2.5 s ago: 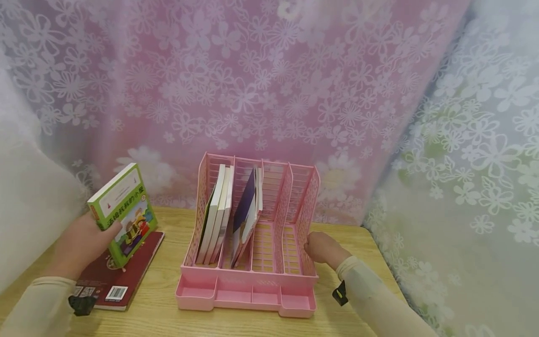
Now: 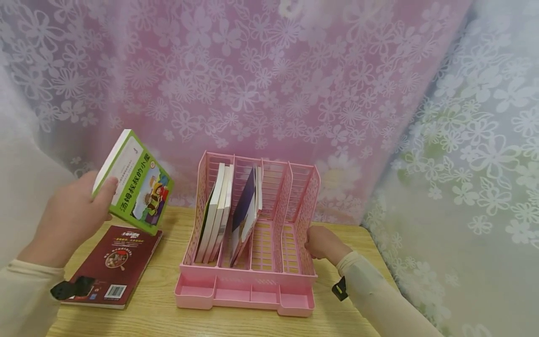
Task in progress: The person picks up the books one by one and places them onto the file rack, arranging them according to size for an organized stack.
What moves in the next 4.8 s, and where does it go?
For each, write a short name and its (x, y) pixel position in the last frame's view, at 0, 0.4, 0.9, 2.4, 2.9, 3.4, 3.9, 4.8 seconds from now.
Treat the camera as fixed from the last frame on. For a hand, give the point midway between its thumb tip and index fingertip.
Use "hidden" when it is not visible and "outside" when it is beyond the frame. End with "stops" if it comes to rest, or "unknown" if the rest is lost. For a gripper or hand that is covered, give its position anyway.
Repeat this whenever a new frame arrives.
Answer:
green illustrated book: (136, 183) (136, 164) (151, 150) (271, 188) (269, 201) (273, 202) (276, 215) (276, 214)
left hand: (122, 183) (117, 176) (127, 170) (260, 191) (263, 183) (284, 183) (290, 205) (287, 206)

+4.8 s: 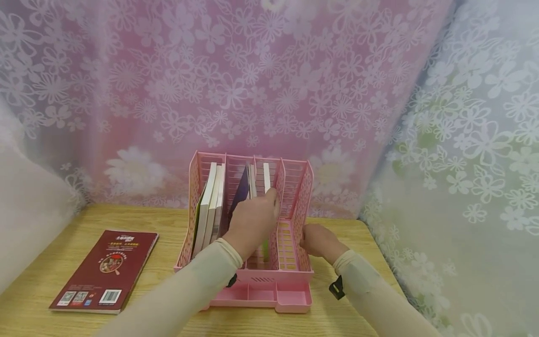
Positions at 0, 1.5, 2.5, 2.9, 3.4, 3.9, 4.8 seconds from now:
left hand: (280, 203) (279, 221) (285, 217) (278, 223) (267, 226) (233, 258) (192, 242)

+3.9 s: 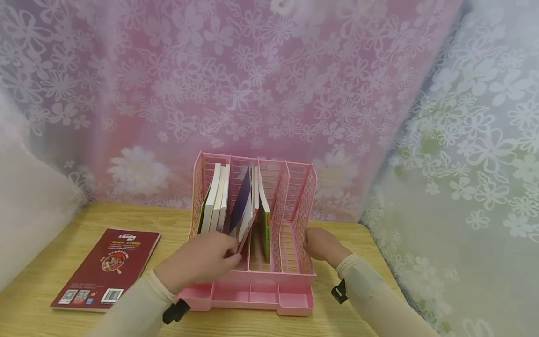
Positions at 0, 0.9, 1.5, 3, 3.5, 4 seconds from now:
left hand: (237, 259) (194, 242) (149, 249) (148, 265) (147, 264) (144, 262)

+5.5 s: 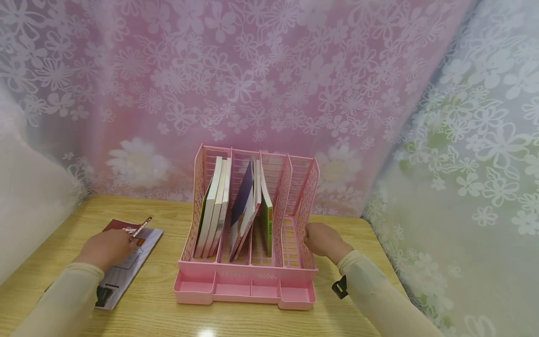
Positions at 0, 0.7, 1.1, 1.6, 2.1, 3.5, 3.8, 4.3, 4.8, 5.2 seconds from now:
dark red book: (114, 248) (112, 220) (126, 212) (146, 232) (135, 218) (174, 149) (200, 139) (260, 171) (274, 193) (275, 198)
left hand: (139, 249) (124, 209) (128, 208) (145, 227) (142, 214) (172, 183) (202, 173) (264, 179) (276, 206) (276, 189)

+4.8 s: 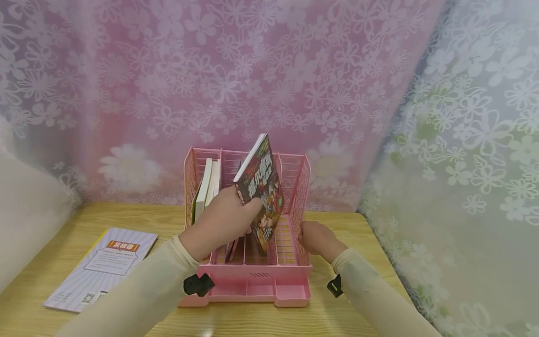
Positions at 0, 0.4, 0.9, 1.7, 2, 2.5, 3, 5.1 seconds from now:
dark red book: (260, 192) (263, 197) (268, 211) (271, 225) (268, 227) (265, 227) (265, 215) (263, 220)
left hand: (264, 205) (264, 188) (272, 201) (281, 217) (276, 230) (276, 244) (273, 229) (162, 236)

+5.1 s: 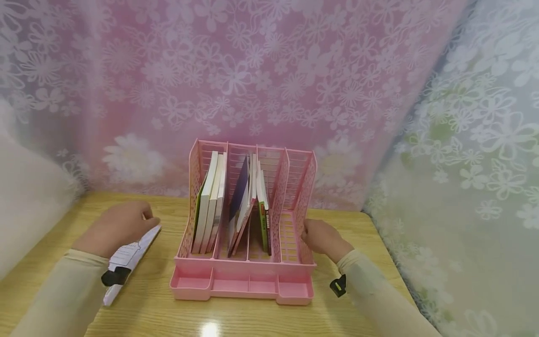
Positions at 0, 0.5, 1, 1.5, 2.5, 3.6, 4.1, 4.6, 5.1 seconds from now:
lavender book with orange title: (118, 257) (118, 257) (102, 255) (102, 255) (100, 254) (123, 214) (132, 222) (122, 216) (123, 216)
left hand: (165, 229) (148, 252) (147, 249) (144, 248) (147, 251) (143, 203) (135, 222) (131, 222) (133, 226)

